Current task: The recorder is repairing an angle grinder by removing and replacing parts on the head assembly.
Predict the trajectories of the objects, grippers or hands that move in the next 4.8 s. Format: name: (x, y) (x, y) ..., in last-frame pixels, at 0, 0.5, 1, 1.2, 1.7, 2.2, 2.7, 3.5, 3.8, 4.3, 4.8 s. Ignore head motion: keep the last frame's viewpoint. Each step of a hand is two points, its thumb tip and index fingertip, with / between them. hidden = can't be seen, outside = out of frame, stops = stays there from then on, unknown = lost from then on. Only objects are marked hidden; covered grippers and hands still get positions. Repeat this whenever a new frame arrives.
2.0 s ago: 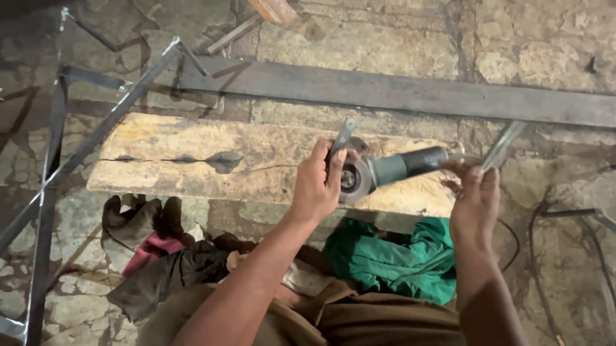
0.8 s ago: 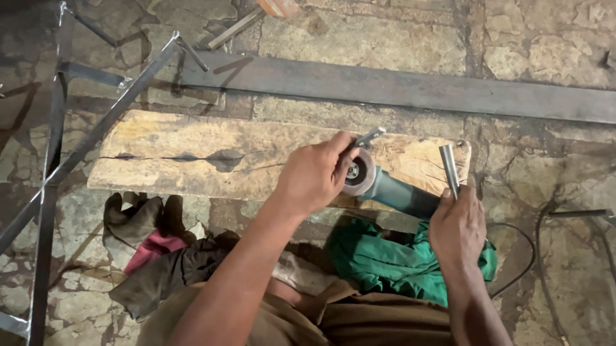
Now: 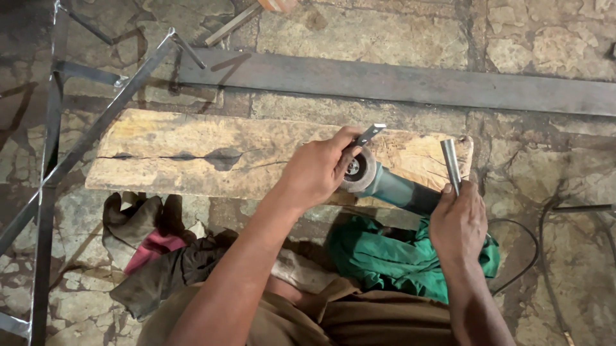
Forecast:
teal angle grinder: (391, 186) (392, 187) (390, 187) (390, 187) (390, 187) (388, 187) (390, 188) (391, 151) (392, 151) (394, 178) (390, 179)
flat metal strip with holes: (365, 137) (370, 136) (365, 138) (364, 138) (371, 140) (371, 142) (381, 155) (379, 165) (383, 169) (377, 151) (394, 174)
short round steel rod: (452, 170) (453, 168) (452, 168) (451, 168) (450, 168) (450, 167) (451, 166) (472, 158) (448, 95) (430, 143) (467, 166)
left hand: (355, 151)/(358, 135) (364, 147)/(363, 140) (362, 144)/(362, 142) (358, 148)/(357, 143) (363, 151)/(364, 141) (359, 157)/(364, 142) (358, 163)/(365, 150) (360, 167)/(365, 154) (358, 173)/(368, 157) (360, 163)/(363, 146) (374, 179)/(377, 165)
right hand: (450, 188)/(459, 185) (450, 187)/(460, 184) (449, 188)/(458, 188) (449, 189)/(458, 187) (449, 188)/(458, 186) (449, 187)/(456, 186) (449, 186)/(457, 183) (466, 181)/(447, 184) (460, 114)/(457, 110) (434, 168)/(436, 166) (428, 179)/(431, 164)

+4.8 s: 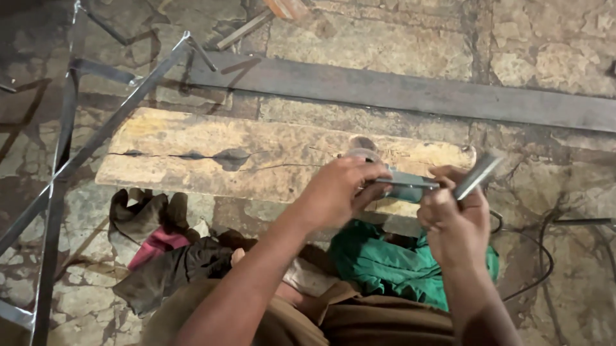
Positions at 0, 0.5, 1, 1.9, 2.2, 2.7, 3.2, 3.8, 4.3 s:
flat metal strip with holes: (404, 183) (410, 180) (402, 180) (382, 175) (383, 178) (387, 181) (399, 179) (397, 178) (394, 175)
short round steel rod: (475, 178) (465, 184) (452, 185) (418, 189) (410, 190) (408, 188) (556, 210) (444, 182) (546, 181)
left hand: (385, 187)/(388, 174) (371, 214)/(366, 146) (377, 211)/(354, 147) (372, 209)/(351, 148) (390, 211)/(378, 142) (383, 194)/(391, 170) (388, 186)/(393, 172) (385, 183)/(388, 169) (381, 182)/(384, 168)
right hand: (437, 190)/(441, 175) (429, 181)/(427, 181) (421, 183)/(418, 181) (401, 186)/(404, 182) (393, 187)/(403, 190) (396, 186)/(405, 179) (517, 216)/(491, 203) (428, 201)/(414, 211) (491, 211)/(494, 204)

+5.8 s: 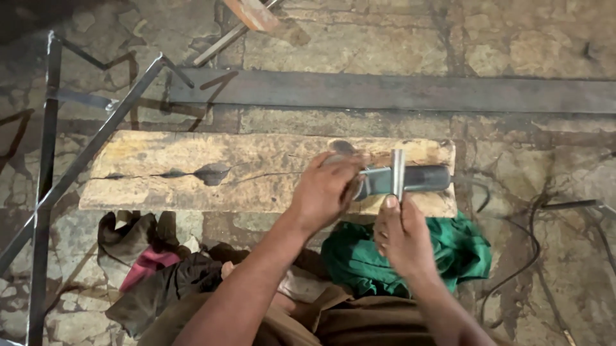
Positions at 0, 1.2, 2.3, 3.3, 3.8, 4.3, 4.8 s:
flat metal strip with holes: (371, 171) (388, 184) (365, 173) (370, 173) stops
short round steel rod: (397, 179) (429, 172) (400, 172) (377, 181) (433, 181) (506, 168) (561, 221)
left hand: (364, 179)/(367, 165) (364, 202)/(371, 171) (351, 206)/(329, 148) (361, 189)/(363, 177) (363, 180)/(364, 169) (359, 180)/(358, 169) (359, 182)/(359, 169)
right hand: (434, 202)/(419, 204) (396, 190)/(396, 179) (385, 179)/(392, 173) (382, 194)/(382, 174) (434, 205)/(421, 201) (484, 188)/(475, 198) (435, 201)/(418, 201)

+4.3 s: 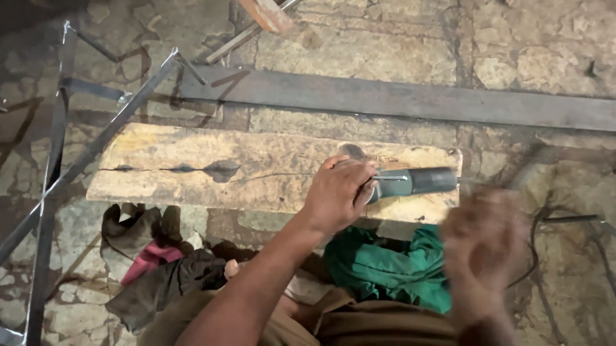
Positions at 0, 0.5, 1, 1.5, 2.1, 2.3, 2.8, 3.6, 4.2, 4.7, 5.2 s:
short round steel rod: (520, 178) (573, 233) (402, 186) (537, 189) (550, 191) (438, 178) (406, 182) (459, 193) (410, 180) (517, 179) (486, 174)
right hand: (497, 197)/(488, 206) (446, 208)/(429, 207) (449, 198)/(419, 211) (472, 196)/(444, 207) (447, 192)/(427, 197) (403, 202)/(394, 215) (416, 201)/(405, 214) (478, 193)/(464, 198) (476, 194)/(454, 198) (450, 190)/(428, 198) (410, 205)/(407, 207)

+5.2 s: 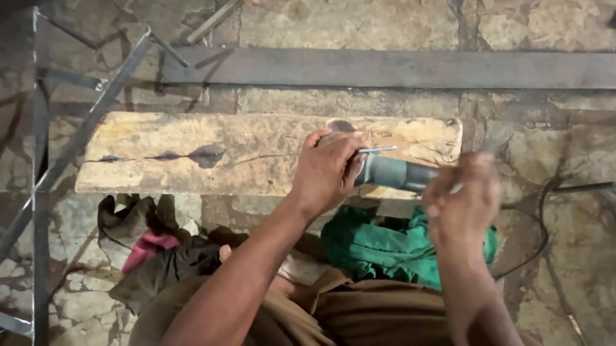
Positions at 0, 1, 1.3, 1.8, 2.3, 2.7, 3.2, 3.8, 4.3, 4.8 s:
flat metal strip with holes: (373, 150) (369, 148) (374, 151) (374, 150) (372, 156) (419, 163) (409, 149) (374, 147) (387, 148) (391, 145)
short round steel rod: (491, 146) (416, 154) (435, 154) (499, 159) (410, 150) (477, 162) (462, 149) (410, 161) (426, 154) (431, 151)
left hand: (361, 153)/(359, 146) (363, 157)/(364, 145) (368, 155)/(366, 148) (364, 154)/(364, 144) (361, 163)/(361, 138) (357, 193)/(328, 130) (358, 184)/(307, 132) (357, 198)/(326, 133) (257, 126)/(272, 81) (286, 164)/(273, 102)
right hand: (408, 181)/(405, 184) (397, 184)/(387, 200) (387, 181)/(380, 199) (504, 156)/(472, 159) (383, 164)/(384, 159) (450, 165)/(449, 172) (441, 149)/(439, 153) (403, 169)/(406, 161) (411, 165)/(417, 155) (416, 162)/(422, 156)

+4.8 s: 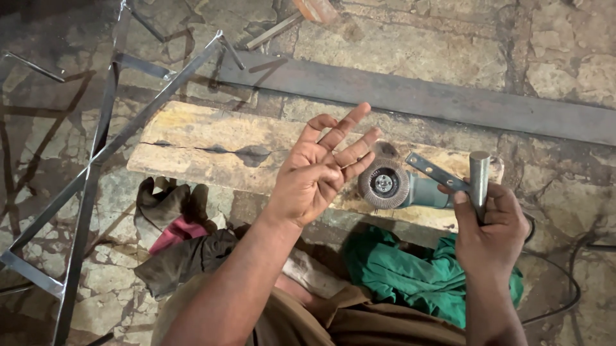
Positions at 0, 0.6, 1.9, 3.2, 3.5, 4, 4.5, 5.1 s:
flat metal strip with holes: (436, 173) (411, 177) (413, 179) (423, 186) (424, 185) (419, 186) (420, 181) (415, 178)
short round steel rod: (478, 185) (448, 182) (470, 179) (460, 197) (465, 197) (473, 197) outside (508, 191)
left hand: (337, 178)/(337, 120) (391, 209)/(385, 140) (381, 158)/(396, 157) (416, 192)/(414, 179) (415, 190)/(411, 178) (414, 189)/(412, 176) (412, 185)/(407, 175) (414, 183)/(406, 176)
right hand: (461, 193)/(468, 188) (441, 189)/(454, 179) (447, 188)/(446, 188) (473, 224)/(466, 214) (474, 226)/(458, 224) (516, 263)/(524, 260) (532, 227)/(530, 232) (457, 213)/(435, 228)

